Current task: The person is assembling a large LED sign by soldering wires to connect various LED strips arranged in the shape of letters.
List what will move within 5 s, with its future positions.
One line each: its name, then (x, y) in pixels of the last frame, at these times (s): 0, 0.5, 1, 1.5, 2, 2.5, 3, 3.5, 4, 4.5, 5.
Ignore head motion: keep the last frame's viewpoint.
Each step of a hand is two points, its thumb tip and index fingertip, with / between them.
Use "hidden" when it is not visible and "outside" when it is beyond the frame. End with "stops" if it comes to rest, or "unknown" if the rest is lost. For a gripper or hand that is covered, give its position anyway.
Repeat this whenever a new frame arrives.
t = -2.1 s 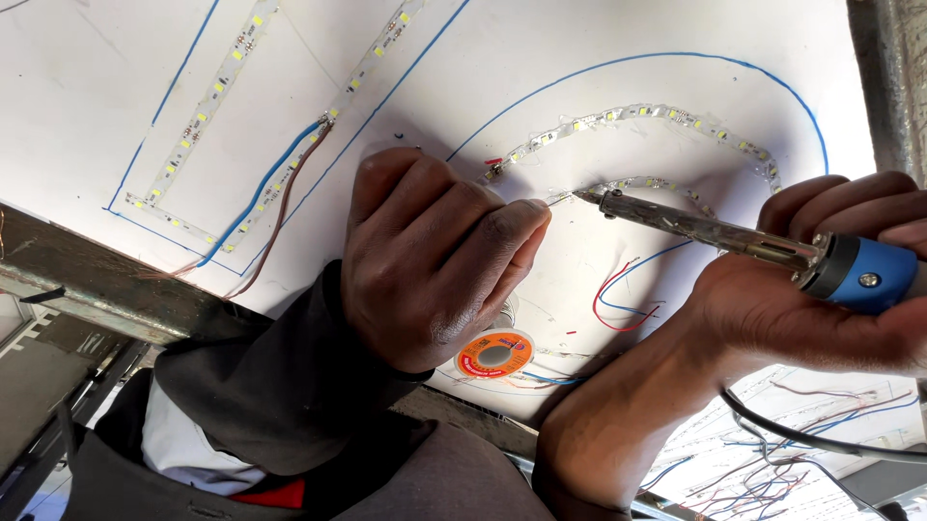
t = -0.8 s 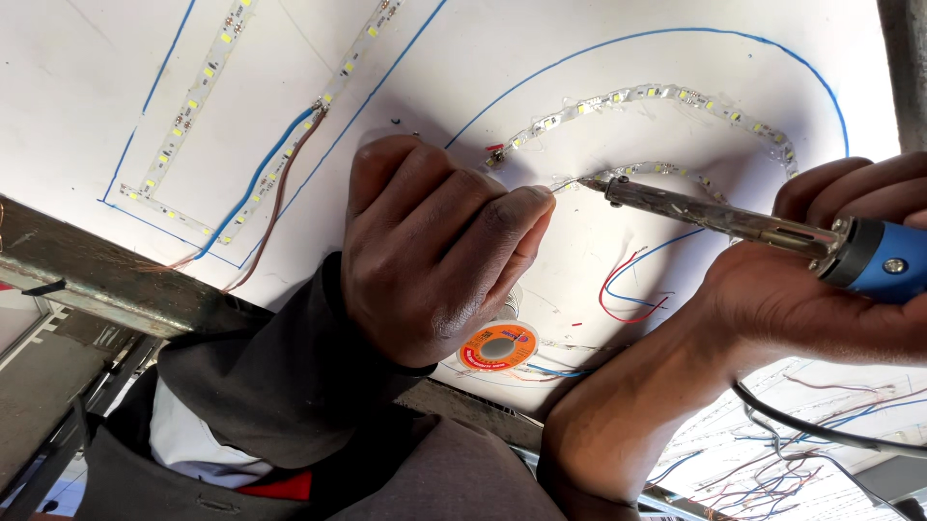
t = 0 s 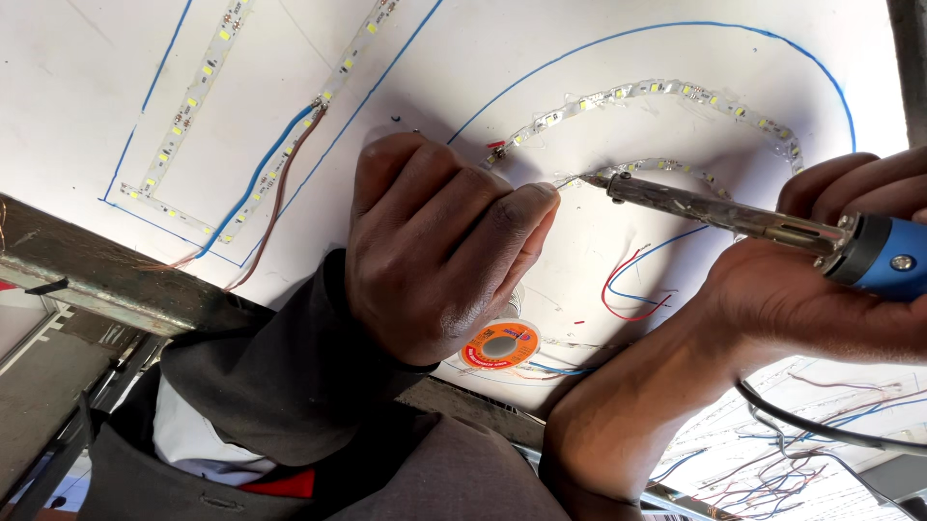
left hand: (541, 185)/(537, 198) (546, 188)/(537, 198) (544, 187)/(534, 197) (541, 185)/(532, 197) (542, 187)/(535, 195) (541, 185)/(535, 193) (540, 182)/(538, 192) (539, 177)/(535, 194) (540, 174)/(539, 189) (543, 170)/(544, 188) (537, 165)/(541, 184)
right hand: outside/(855, 268) outside/(846, 263) outside/(851, 272) outside/(849, 271) outside/(837, 263) outside/(838, 270) outside/(842, 276) outside/(836, 276) outside/(840, 276) outside/(839, 274) outside/(846, 283)

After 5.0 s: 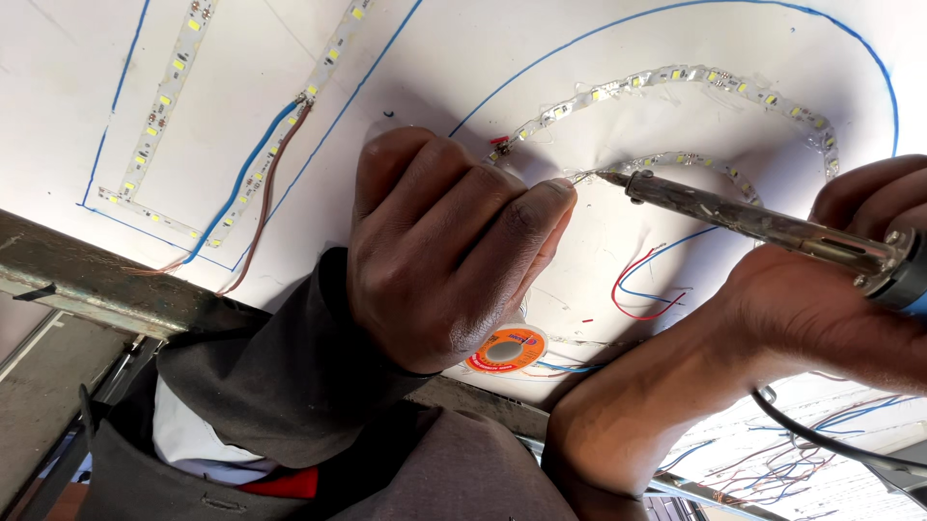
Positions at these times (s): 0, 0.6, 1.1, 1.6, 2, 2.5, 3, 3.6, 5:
left hand: (547, 170)/(552, 190) (557, 182)/(555, 193) (568, 183)/(554, 199) (569, 186)/(551, 201) (573, 182)/(553, 195) (567, 174)/(555, 197) (568, 172)/(555, 198) (563, 169)/(558, 190) (565, 164)/(561, 188)

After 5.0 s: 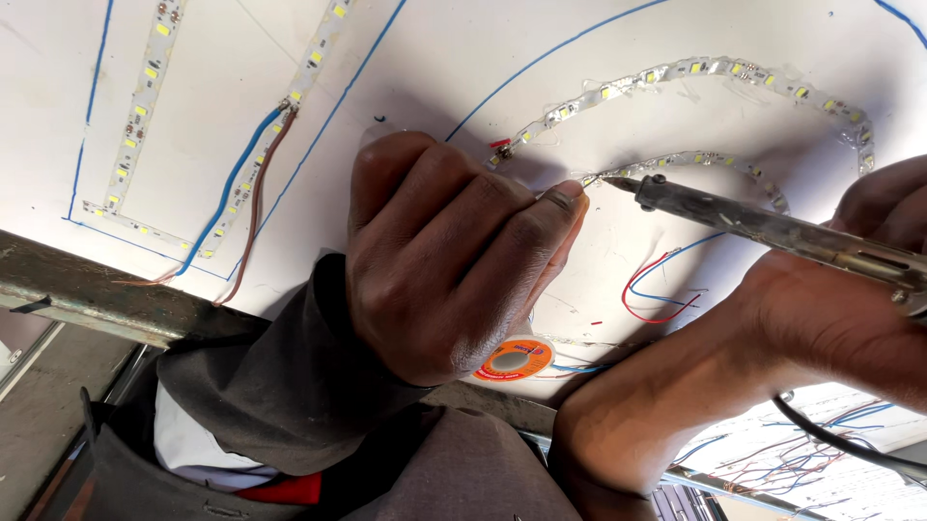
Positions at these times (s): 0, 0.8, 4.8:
blue-handled soldering iron: (914, 276) (912, 277) outside
thin silver solder wire: (589, 182) (589, 183) (615, 223)
left hand: (566, 179)/(562, 203) (560, 184)/(563, 204) (602, 225)/(596, 224)
right hand: outside/(903, 298) outside/(908, 301) outside

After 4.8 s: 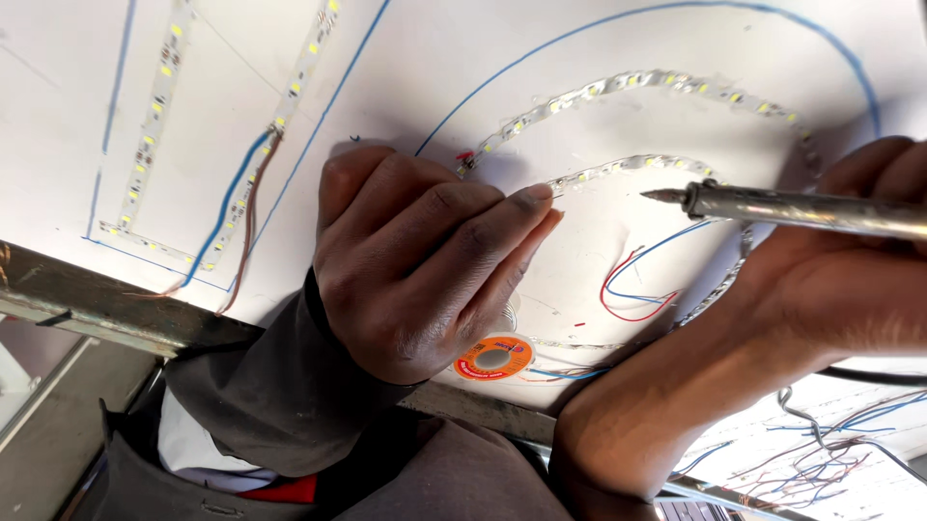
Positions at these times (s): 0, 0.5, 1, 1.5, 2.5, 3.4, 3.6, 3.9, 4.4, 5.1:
blue-handled soldering iron: (905, 220) outside outside outside (905, 211) outside outside outside (920, 242) (886, 233)
thin silver solder wire: (559, 200) (542, 231) (527, 261) (535, 249) (551, 225) (559, 217) (559, 219) (562, 216) (562, 213) (569, 218)
left hand: (548, 202)/(541, 201) (486, 232)/(501, 182) (485, 281)/(505, 267) (521, 248)/(527, 267) (523, 219)/(504, 266) (545, 218)/(498, 273) (544, 220)/(495, 273) (542, 218)/(492, 274) (540, 215)/(490, 279) (538, 218)/(515, 271)

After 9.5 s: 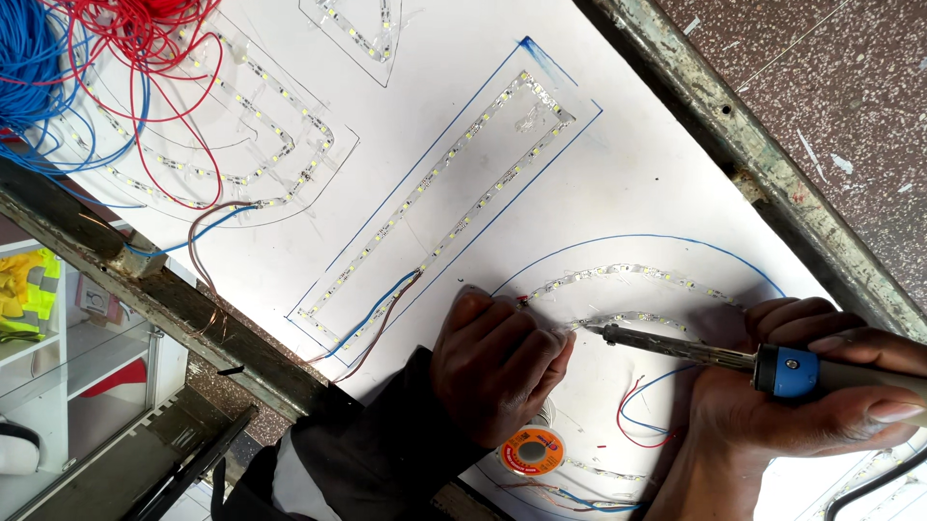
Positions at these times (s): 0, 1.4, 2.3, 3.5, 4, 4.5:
blue-handled soldering iron: (785, 372) (793, 372) (825, 371) (853, 375) (847, 346) outside
thin silver solder wire: (577, 329) (577, 326) (582, 328) (592, 353) (597, 396) (608, 439)
left hand: (569, 329)/(529, 366) (564, 323)/(542, 354) (568, 327)/(543, 353) (574, 350)/(574, 353) (564, 401)/(585, 403) (568, 441)/(593, 441)
right hand: (894, 414)/(841, 361) (896, 418)/(834, 360) (923, 407)/(850, 367) outside/(883, 362) outside/(856, 327) outside

